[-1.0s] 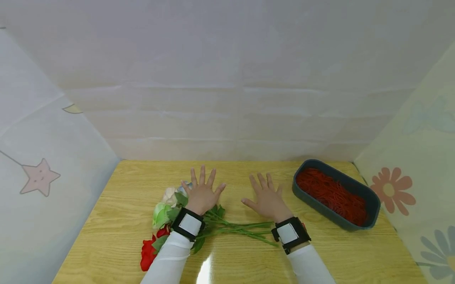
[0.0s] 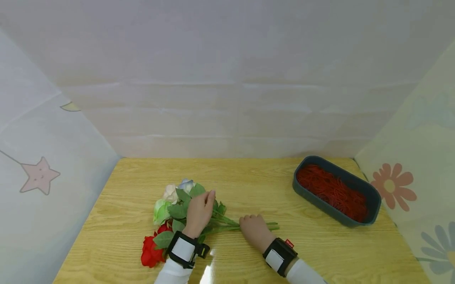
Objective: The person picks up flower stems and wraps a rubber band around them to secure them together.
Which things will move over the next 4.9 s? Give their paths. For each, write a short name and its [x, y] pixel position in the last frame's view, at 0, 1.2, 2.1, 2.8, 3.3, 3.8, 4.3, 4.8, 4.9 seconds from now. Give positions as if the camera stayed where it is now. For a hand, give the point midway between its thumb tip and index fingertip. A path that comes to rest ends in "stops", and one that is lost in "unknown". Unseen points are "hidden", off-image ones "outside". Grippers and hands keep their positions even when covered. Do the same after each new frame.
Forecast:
bunch of artificial roses: [189, 217] [190, 159] [175, 160] [174, 156] [166, 155] stops
left hand: [218, 200] [227, 186] [222, 168] [214, 172] [205, 170] stops
right hand: [250, 227] [255, 191] [238, 189] [236, 191] [266, 186] [336, 172] [351, 185] [348, 184] [348, 184]

